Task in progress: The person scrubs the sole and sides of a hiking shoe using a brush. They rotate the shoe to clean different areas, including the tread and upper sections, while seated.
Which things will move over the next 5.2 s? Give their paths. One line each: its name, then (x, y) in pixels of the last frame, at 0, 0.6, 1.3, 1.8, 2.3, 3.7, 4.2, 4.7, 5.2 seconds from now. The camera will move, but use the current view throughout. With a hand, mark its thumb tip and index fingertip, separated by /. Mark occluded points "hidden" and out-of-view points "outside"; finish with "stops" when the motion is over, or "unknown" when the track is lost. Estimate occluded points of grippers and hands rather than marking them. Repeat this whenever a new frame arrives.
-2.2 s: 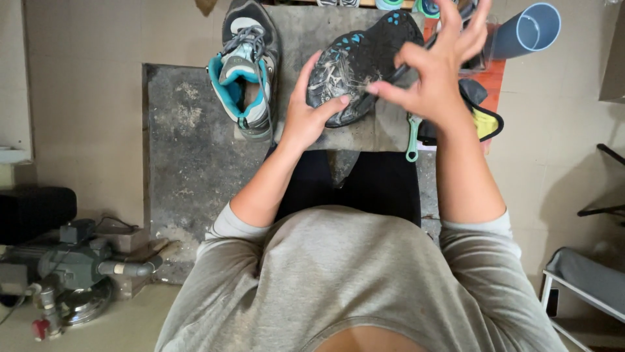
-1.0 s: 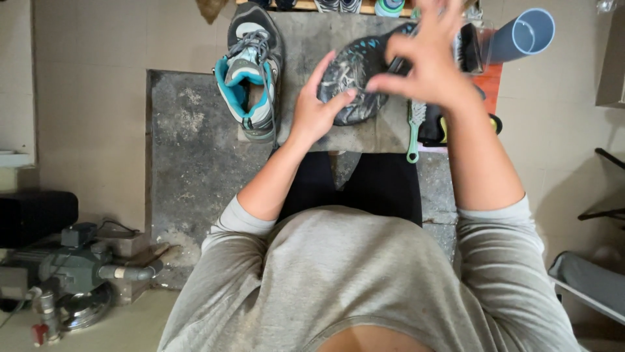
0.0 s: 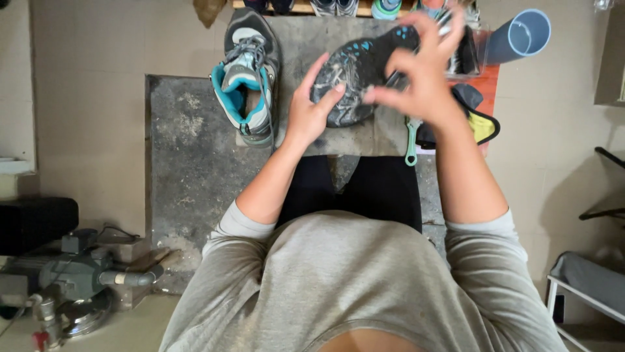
thin black toothbrush: (402, 68) (409, 65) (411, 62) (406, 63) (401, 66) (421, 68) (418, 61) (409, 72) (409, 74)
right hand: (364, 97)/(389, 80) (368, 88)/(401, 75) (370, 73)/(406, 59) (367, 75)/(405, 62) (357, 86)/(391, 69) (384, 82)/(417, 71) (378, 67)/(412, 61) (370, 89)/(395, 79) (367, 87)/(401, 83)

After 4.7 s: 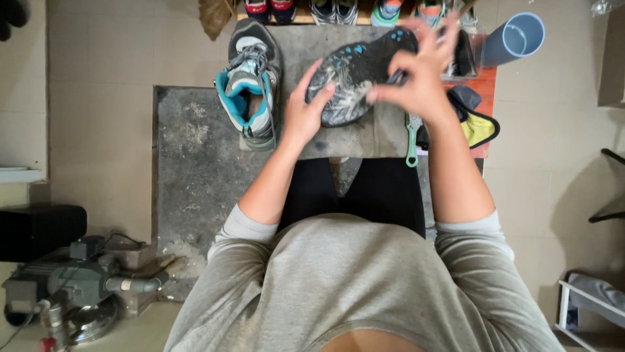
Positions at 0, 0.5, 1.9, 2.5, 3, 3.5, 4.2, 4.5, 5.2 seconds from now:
hiking shoe with black and teal sole: (357, 75) (363, 76) (361, 79) (365, 84) (370, 83) (375, 83) stops
thin black toothbrush: (404, 72) (405, 75) (398, 77) (390, 83) (390, 91) (390, 98) (405, 81) (403, 86) (421, 81)
left hand: (332, 85)/(322, 60) (338, 86)/(327, 61) (333, 84)/(330, 61) (327, 82)/(336, 62) (333, 80)/(339, 61) (346, 76)/(350, 57) (342, 75)/(345, 55) (344, 74)/(347, 55) (340, 71)/(341, 53)
right hand: (367, 90)/(392, 80) (364, 88)/(398, 84) (357, 93)/(390, 85) (351, 100)/(383, 88) (348, 111)/(388, 94) (348, 118)/(389, 99) (368, 97)/(397, 83) (364, 101)/(394, 88) (383, 89)/(417, 86)

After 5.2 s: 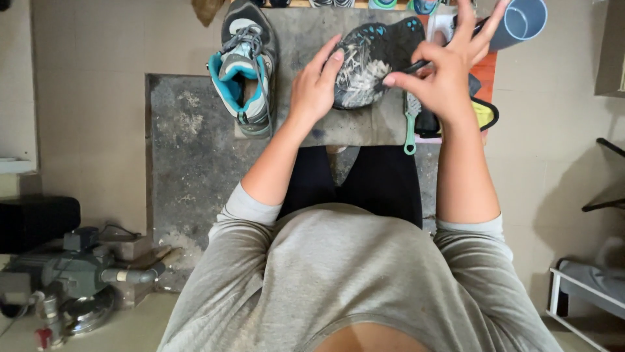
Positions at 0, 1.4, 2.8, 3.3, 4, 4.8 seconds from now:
hiking shoe with black and teal sole: (373, 61) (365, 60) (369, 73) stops
thin black toothbrush: (422, 64) (388, 61) (403, 34) (389, 49) (406, 27) (415, 31)
left hand: (338, 53)/(339, 35) (321, 58)/(339, 37) (362, 78)/(348, 39) stops
right hand: (383, 72)/(417, 70) (348, 77)/(375, 69) (362, 34)/(394, 38) (347, 58)/(383, 57) (368, 32)/(403, 31) (379, 30)/(407, 34)

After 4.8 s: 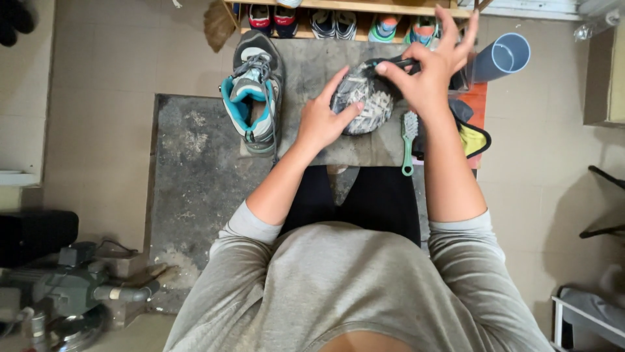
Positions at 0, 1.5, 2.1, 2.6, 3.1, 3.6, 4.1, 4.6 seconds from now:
thin black toothbrush: (410, 63) (376, 92) (388, 74) (383, 89) (403, 80) (413, 76) (413, 67) (412, 67)
left hand: (361, 102)/(349, 68) (365, 121)/(347, 75) (365, 122)/(342, 74) (365, 120)/(342, 74) (347, 93)/(345, 72) (339, 88)/(341, 72) stops
right hand: (377, 62)/(403, 65) (345, 107)/(370, 97) (357, 82)/(378, 74) (351, 99)/(373, 94) (371, 84)/(394, 86) (380, 79)/(404, 79) (382, 64)/(407, 70) (381, 66)/(405, 72)

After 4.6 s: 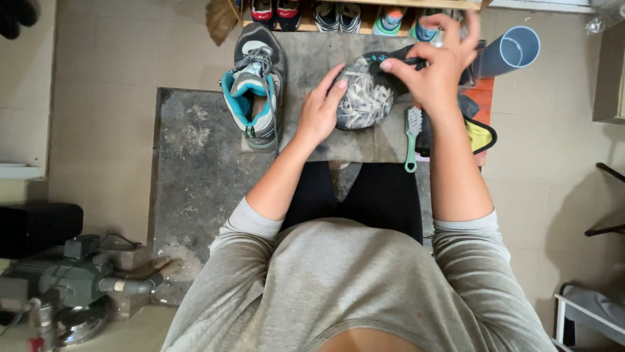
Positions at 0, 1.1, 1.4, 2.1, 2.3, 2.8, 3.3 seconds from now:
thin black toothbrush: (416, 61) (407, 84) (403, 98) (420, 91) (420, 93) (409, 114) (405, 119)
right hand: (384, 60)/(409, 66) (374, 92)/(393, 89) (376, 111)/(391, 106) (392, 88)/(408, 97) (392, 91)/(409, 98) (382, 117)/(398, 118) (379, 121)/(400, 123)

